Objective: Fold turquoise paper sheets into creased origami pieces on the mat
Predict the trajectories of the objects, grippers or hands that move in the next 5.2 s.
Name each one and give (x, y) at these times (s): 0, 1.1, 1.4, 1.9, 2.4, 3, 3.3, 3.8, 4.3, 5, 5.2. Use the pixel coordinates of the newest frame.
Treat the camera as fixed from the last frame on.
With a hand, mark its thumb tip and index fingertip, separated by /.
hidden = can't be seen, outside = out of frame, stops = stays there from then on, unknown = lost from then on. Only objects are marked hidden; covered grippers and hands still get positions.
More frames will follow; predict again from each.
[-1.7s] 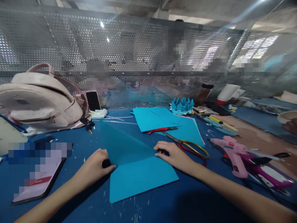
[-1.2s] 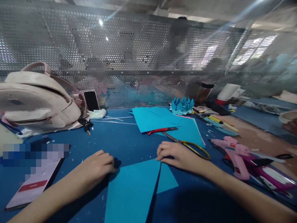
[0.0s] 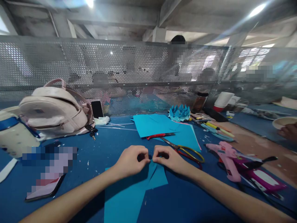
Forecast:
creased turquoise paper sheet: (130, 189) (129, 180) (131, 181) (132, 184) (131, 185) (132, 181) (132, 179) (132, 177) (133, 177) (124, 188) (124, 188)
left hand: (149, 159)/(146, 163) (118, 155)/(121, 155) (135, 155)/(134, 161) (128, 161)/(129, 167) (128, 160)/(127, 167) (127, 158)/(124, 166) (127, 157)/(124, 165) (126, 156)/(123, 165) (129, 159)/(130, 165) (133, 160)/(132, 164) (133, 160)/(132, 164)
right hand: (152, 158)/(155, 161) (152, 155)/(157, 158) (153, 154)/(156, 158) (141, 158)/(142, 159) (136, 158)/(136, 160) (148, 150)/(149, 153) (149, 147)/(152, 150) (154, 143)/(157, 145) (143, 150)/(145, 152) (137, 157)/(138, 159) (137, 156)/(138, 158)

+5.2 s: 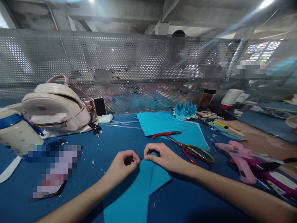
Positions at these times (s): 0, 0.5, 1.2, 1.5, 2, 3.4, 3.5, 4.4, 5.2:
creased turquoise paper sheet: (133, 190) (142, 175) (148, 157) (145, 156) (141, 158) (152, 198) (149, 197) (123, 166) (125, 161)
left hand: (142, 160)/(140, 165) (137, 153)/(133, 157) (127, 142)/(125, 146) (123, 137)/(124, 139) (126, 143)/(126, 132) (145, 171)/(145, 181) (143, 167)/(143, 177) (124, 140)/(122, 145) (119, 137)/(117, 142)
right hand: (145, 157)/(146, 159) (150, 140)/(152, 143) (160, 125)/(160, 128) (158, 127)/(159, 130) (156, 130)/(158, 134) (146, 177)/(155, 174) (146, 173)/(155, 172) (149, 147)/(159, 154) (153, 138)/(164, 145)

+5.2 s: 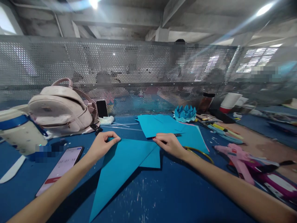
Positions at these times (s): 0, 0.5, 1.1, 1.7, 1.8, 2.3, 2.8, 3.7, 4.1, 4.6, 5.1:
creased turquoise paper sheet: (126, 161) (131, 164) (131, 186) (130, 187) (129, 187) (129, 187) (130, 189) (134, 187) (133, 181) (131, 181) (130, 179)
left hand: (121, 137)/(119, 143) (123, 141)/(119, 147) (135, 166)/(133, 171) (136, 166)/(129, 172) (135, 167)/(128, 171) (135, 166)/(130, 172) (138, 168)/(132, 174) (141, 167)/(136, 173) (141, 163)/(139, 173) (140, 162)/(138, 171) (138, 160)/(137, 170)
right hand: (153, 140)/(164, 146) (156, 134)/(166, 140) (148, 146)/(159, 152) (151, 143)/(154, 151) (151, 144)/(154, 151) (150, 144)/(154, 151) (146, 153)/(148, 156) (143, 155)/(146, 158) (145, 152)/(147, 156) (145, 150)/(148, 155) (146, 150)/(149, 154)

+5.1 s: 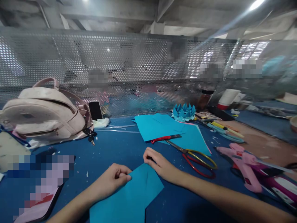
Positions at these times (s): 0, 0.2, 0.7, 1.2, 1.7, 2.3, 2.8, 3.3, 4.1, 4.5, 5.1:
creased turquoise paper sheet: (126, 197) (125, 197) (123, 199) (125, 196) (125, 211) (132, 193) (143, 172) (136, 178) (138, 169) (131, 183) (134, 180)
left hand: (136, 174)/(135, 184) (134, 175)/(133, 186) (131, 176)/(130, 186) (131, 173)/(132, 180) (138, 172)/(136, 174) (131, 163)/(128, 170) (122, 153)/(121, 159) (124, 158)/(123, 161) (117, 152)/(118, 147) (125, 163)/(125, 165) (122, 160)/(121, 166)
right hand: (145, 158)/(148, 163) (145, 158)/(148, 163) (145, 157)/(148, 162) (145, 152)/(143, 154) (140, 171)/(142, 171) (149, 153)/(152, 154) (159, 133)/(162, 137) (154, 140)/(157, 143) (155, 138)/(157, 140) (148, 152)/(148, 150) (150, 145)/(153, 150)

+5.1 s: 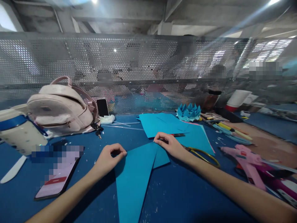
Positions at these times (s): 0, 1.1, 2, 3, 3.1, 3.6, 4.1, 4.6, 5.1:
creased turquoise paper sheet: (137, 170) (140, 164) (139, 158) (129, 159) (128, 159) (136, 155) (139, 144) (137, 145) (134, 144)
left hand: (127, 151)/(126, 157) (122, 146)/(120, 152) (120, 153)/(128, 139) (112, 136)/(114, 147) (112, 136)/(117, 145) (112, 134)/(119, 135) (121, 143)/(110, 126) (120, 147)/(120, 143) (120, 149)/(120, 150)
right hand: (153, 139)/(156, 144) (157, 135)/(158, 138) (159, 132)/(160, 135) (152, 152)/(149, 141) (153, 153)/(148, 139) (156, 140)/(151, 138) (158, 134)/(156, 125) (157, 136)/(155, 132) (155, 138)/(153, 132)

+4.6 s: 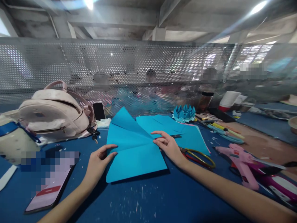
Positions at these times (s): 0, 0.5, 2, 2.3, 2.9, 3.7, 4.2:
creased turquoise paper sheet: (133, 149) (131, 148) (131, 149) (131, 149) (129, 151) (134, 163) (131, 164)
left hand: (117, 151)/(116, 147) (117, 154)/(117, 155) (115, 154)/(114, 150) (114, 154)/(115, 153) (115, 158)/(118, 157) (141, 190)/(141, 197) (112, 155)/(113, 161)
right hand: (153, 139)/(151, 134) (152, 141)/(149, 135) (149, 147)/(148, 146) (149, 147)/(149, 146) (148, 149)/(146, 146) (150, 190)/(146, 191) (149, 153)/(150, 156)

